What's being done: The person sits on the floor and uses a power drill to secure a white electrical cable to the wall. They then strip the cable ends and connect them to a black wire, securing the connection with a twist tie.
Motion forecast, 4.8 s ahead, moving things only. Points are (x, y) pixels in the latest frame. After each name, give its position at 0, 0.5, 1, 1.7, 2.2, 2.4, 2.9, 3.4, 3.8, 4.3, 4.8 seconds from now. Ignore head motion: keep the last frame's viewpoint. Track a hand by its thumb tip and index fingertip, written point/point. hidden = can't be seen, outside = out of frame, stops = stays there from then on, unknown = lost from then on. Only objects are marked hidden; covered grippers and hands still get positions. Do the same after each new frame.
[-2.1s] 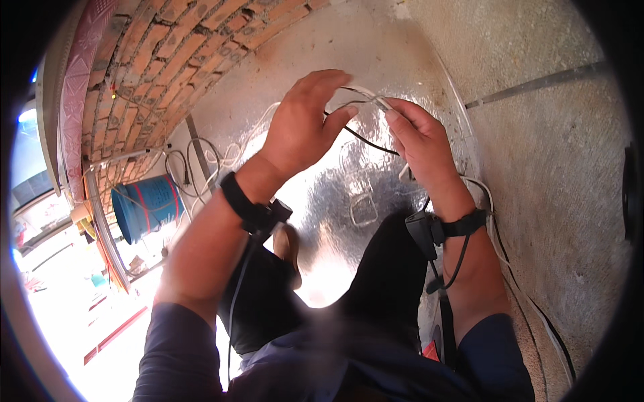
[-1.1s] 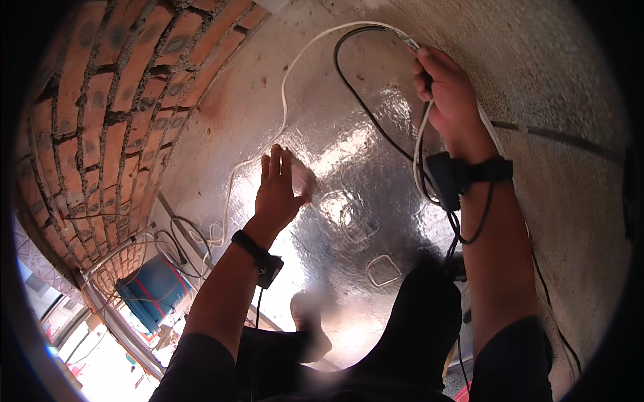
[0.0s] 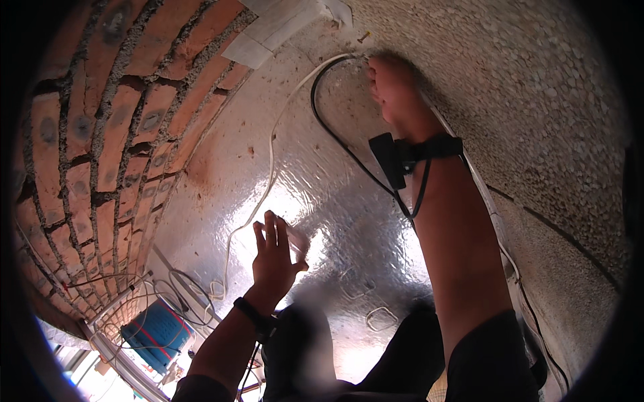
white and black cable bundle: (362, 56) (361, 51) (361, 50) (357, 54) (365, 44) (362, 45) (362, 50) (366, 48) (369, 49) (370, 46) (374, 45)
left hand: (307, 269)/(277, 223) (304, 270)/(279, 220) (296, 180)/(289, 161) (340, 65)/(332, 54) (349, 37)/(346, 37) (349, 36)/(344, 32) (339, 44)/(333, 45) (338, 41)/(332, 42) (339, 40)/(331, 45) (356, 79)/(343, 83) (346, 38)/(348, 52)
right hand: (370, 62)/(369, 69) (368, 54)/(367, 61) (366, 55)/(364, 62) (370, 59)/(367, 67) (373, 58)/(366, 56) (368, 57)/(360, 57) (372, 59)/(372, 53) (380, 67)/(370, 63) (384, 52)/(375, 52) (385, 52)/(366, 50) (388, 50)/(368, 46)

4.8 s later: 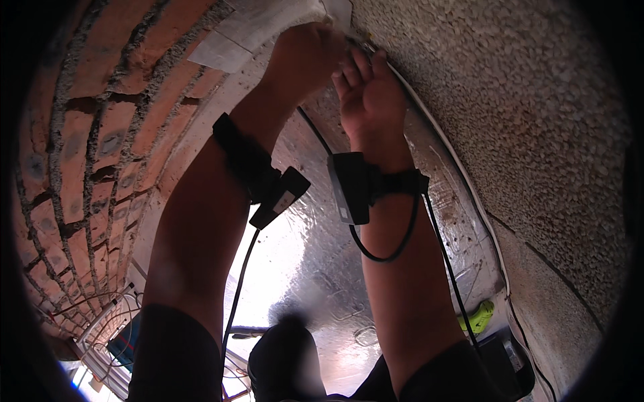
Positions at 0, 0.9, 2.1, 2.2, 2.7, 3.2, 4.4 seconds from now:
white and black cable bundle: (368, 47) (371, 48) (372, 50) (370, 50) (368, 49) (373, 52) (434, 107)
left hand: (336, 37)/(336, 54) (350, 33)/(343, 25) (362, 38)/(351, 39) (360, 36)/(350, 40) (347, 32)/(339, 30) (351, 33)/(348, 29) (253, 345)/(244, 325)
right hand: (384, 53)/(361, 47) (388, 56)/(360, 45) (395, 58)/(359, 47) (394, 58)/(359, 47) (393, 58)/(356, 48) (392, 59)/(362, 49) (379, 66)/(363, 50)

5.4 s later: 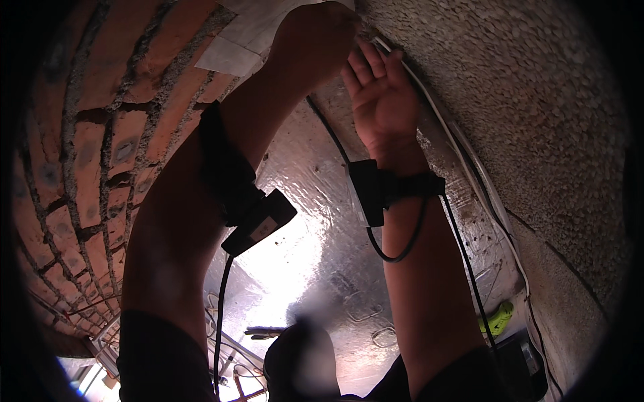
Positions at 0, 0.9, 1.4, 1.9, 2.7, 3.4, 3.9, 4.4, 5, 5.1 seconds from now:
white and black cable bundle: (384, 45) (412, 68) (387, 47) stops
metal pliers: (267, 332) (267, 332) (267, 332) (267, 332) (272, 330) (266, 266) (335, 83) (346, 73) (325, 92) (314, 98)
left hand: (360, 29)/(354, 26) (380, 62)/(389, 51) (358, 35)/(367, 24) (310, 104)/(310, 96) (268, 339)/(257, 323) (257, 290)/(257, 275) (323, 88)/(328, 91) (333, 83)/(339, 87) (324, 121)/(317, 103) (307, 130)/(299, 109)

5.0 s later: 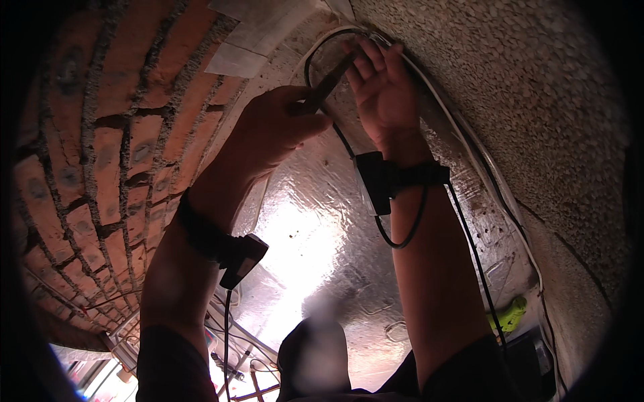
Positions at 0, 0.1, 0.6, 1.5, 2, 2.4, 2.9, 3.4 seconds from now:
metal pliers: (323, 90) (314, 97) (318, 138) (329, 139) stops
left hand: (326, 118)/(320, 102) (311, 128)/(303, 108) (316, 159)/(302, 134) (372, 34)/(364, 49) (367, 39)/(354, 45) (365, 40)/(355, 44) (358, 21)/(353, 31) (350, 38)/(358, 26)

